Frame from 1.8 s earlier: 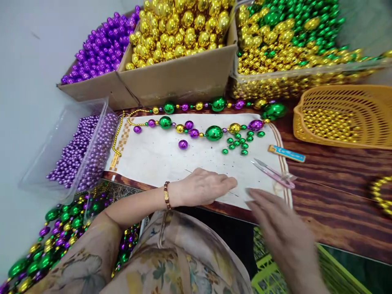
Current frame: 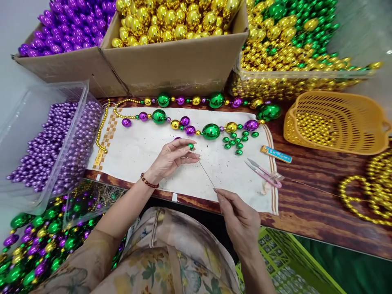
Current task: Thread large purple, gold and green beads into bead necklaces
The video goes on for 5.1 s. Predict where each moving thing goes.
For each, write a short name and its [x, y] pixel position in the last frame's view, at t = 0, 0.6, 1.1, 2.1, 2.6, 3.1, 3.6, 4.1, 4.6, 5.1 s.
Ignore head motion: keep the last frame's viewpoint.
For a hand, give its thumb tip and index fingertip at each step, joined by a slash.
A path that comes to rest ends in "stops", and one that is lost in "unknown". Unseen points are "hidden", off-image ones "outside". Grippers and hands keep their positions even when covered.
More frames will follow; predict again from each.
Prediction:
long thin beading needle: [207, 174] [203, 172] [207, 159] [190, 167] [189, 168] [192, 165] [193, 166] [193, 165] [196, 164] [190, 161]
small green bead: [191, 147] [189, 147] [209, 175] [195, 184] [194, 183] [194, 177] [195, 177] [195, 177] [198, 176] [193, 171]
large purple bead: [177, 140] [177, 140] [178, 142] [183, 139] [179, 138] [188, 147] [188, 147] [188, 148] [187, 146] [183, 142]
left hand: [192, 148]/[194, 144] [191, 151]/[194, 143] [179, 144]/[176, 135] [181, 137]/[182, 131] [176, 132]/[179, 131] [184, 143]/[187, 138] [182, 147]/[186, 137] [183, 148]/[187, 137] [189, 149]/[191, 134] [181, 141]/[187, 129]
right hand: [219, 195]/[213, 191] [214, 192]/[208, 190] [210, 185]/[207, 182] [199, 194]/[194, 191] [198, 193]/[194, 190] [196, 186]/[193, 184] [196, 184]/[192, 185] [196, 183]/[191, 183] [200, 183]/[195, 182] [194, 179]/[188, 177]

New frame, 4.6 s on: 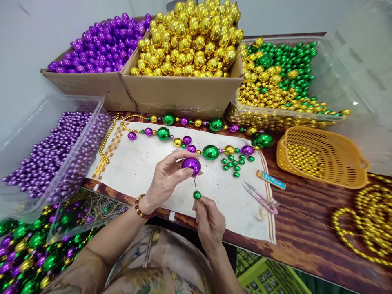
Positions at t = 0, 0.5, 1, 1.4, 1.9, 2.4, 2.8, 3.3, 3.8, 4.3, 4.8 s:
long thin beading needle: [195, 183] [190, 180] [193, 185] [193, 181] [196, 178] [193, 179] [195, 182] [194, 184] [196, 175] [212, 174] [229, 178]
small green bead: [197, 195] [192, 189] [195, 196] [196, 192] [196, 191] [195, 193] [195, 195] [195, 197] [194, 192] [212, 184] [227, 197]
large purple bead: [191, 167] [188, 163] [187, 166] [184, 162] [196, 162] [191, 158] [194, 161] [190, 164] [196, 171] [216, 173] [232, 187]
left hand: [193, 170]/[195, 157] [186, 162]/[192, 151] [196, 172]/[191, 156] [196, 167]/[187, 154] [190, 166]/[195, 151] [194, 162]/[194, 149] [197, 166]/[194, 152] [197, 170]/[190, 156] [205, 178]/[194, 162] [213, 176]/[217, 164] [258, 96]/[260, 100]
right hand: [198, 203]/[194, 201] [193, 198]/[188, 196] [195, 201]/[190, 201] [197, 198]/[192, 199] [195, 196]/[192, 195] [196, 201]/[192, 203] [195, 202]/[191, 202] [195, 202]/[191, 203] [195, 198]/[190, 198] [212, 188]/[207, 188] [230, 202]/[222, 204]

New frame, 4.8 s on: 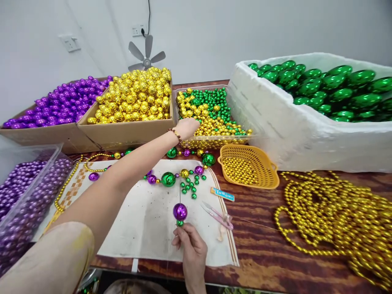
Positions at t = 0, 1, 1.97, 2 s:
long thin beading needle: [180, 202] [179, 201] [160, 196] [160, 195]
small green bead: [179, 223] [181, 225] [166, 224] [167, 223]
large purple bead: [180, 212] [180, 213] [163, 208] [163, 207]
left hand: [190, 129]/[194, 131] [189, 128]/[192, 129] [147, 170]/[152, 171] [147, 170]/[152, 171]
right hand: [181, 228]/[177, 232] [182, 229]/[177, 234] [167, 233]/[166, 234] [167, 234]/[166, 235]

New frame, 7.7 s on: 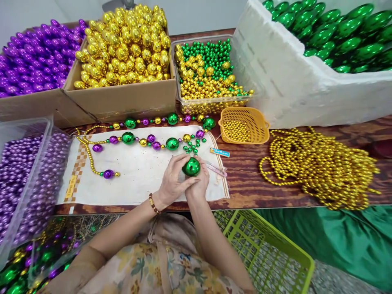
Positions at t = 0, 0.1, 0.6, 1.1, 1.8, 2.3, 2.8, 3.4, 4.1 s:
long thin beading needle: hidden hidden [194, 164] [176, 171] [177, 169] [180, 171] [177, 169] [176, 149] [208, 167]
large green bead: [191, 167] [191, 165] [177, 155] [165, 139] [166, 140] [172, 150] [166, 146] [176, 154] [213, 176]
left hand: [198, 178]/[192, 158] [196, 177]/[191, 155] [180, 161]/[177, 146] [160, 134]/[162, 128] [162, 138]/[164, 131] [169, 154]/[169, 138] [162, 146]/[162, 134] [177, 156]/[174, 142] [187, 153]/[190, 152]
right hand: [195, 158]/[194, 159] [195, 158]/[194, 159] [192, 174]/[189, 171] [183, 192]/[178, 188] [180, 189]/[176, 186] [181, 184]/[176, 182] [179, 181]/[175, 179] [179, 175]/[175, 170] [210, 186]/[208, 190]

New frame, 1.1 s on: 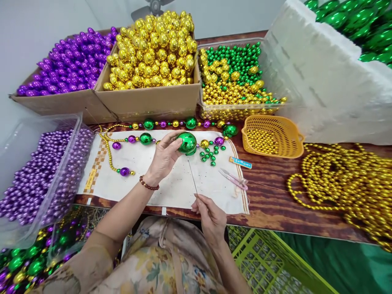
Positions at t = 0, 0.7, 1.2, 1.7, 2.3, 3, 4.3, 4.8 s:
long thin beading needle: [193, 177] [193, 175] [198, 178] [195, 176] [195, 155] [227, 177] hidden [220, 172]
large green bead: [187, 144] [188, 145] [196, 156] [189, 151] [195, 161] [233, 188] hidden [222, 181]
left hand: [183, 139]/[184, 132] [184, 143]/[186, 136] [192, 160]/[192, 144] [185, 152]/[185, 139] [198, 163]/[195, 148] [206, 160]/[209, 159] [44, 134]/[43, 134] unknown
right hand: [199, 200]/[194, 196] [196, 197]/[192, 193] [198, 192]/[193, 189] [197, 189]/[191, 186] [196, 182]/[192, 176] [229, 198]/[226, 203] unknown

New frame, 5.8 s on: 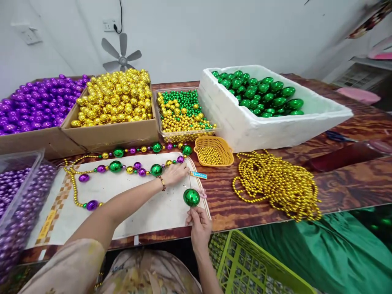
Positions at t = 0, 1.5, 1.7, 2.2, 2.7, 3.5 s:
large green bead: [192, 197] [171, 198] [169, 198] [169, 197] [166, 188] [162, 192]
small purple bead: hidden [157, 168] [157, 169] [158, 169] [164, 177] hidden
left hand: [188, 173]/[185, 174] [156, 166]/[158, 168] [156, 166]/[157, 169] [158, 167]/[158, 170] [165, 175]/[169, 175] [166, 176]/[167, 179]
right hand: [192, 209]/[190, 213] [179, 211]/[179, 217] [178, 211]/[177, 217] [178, 210]/[178, 216] [172, 201]/[172, 207] [166, 203]/[166, 206]

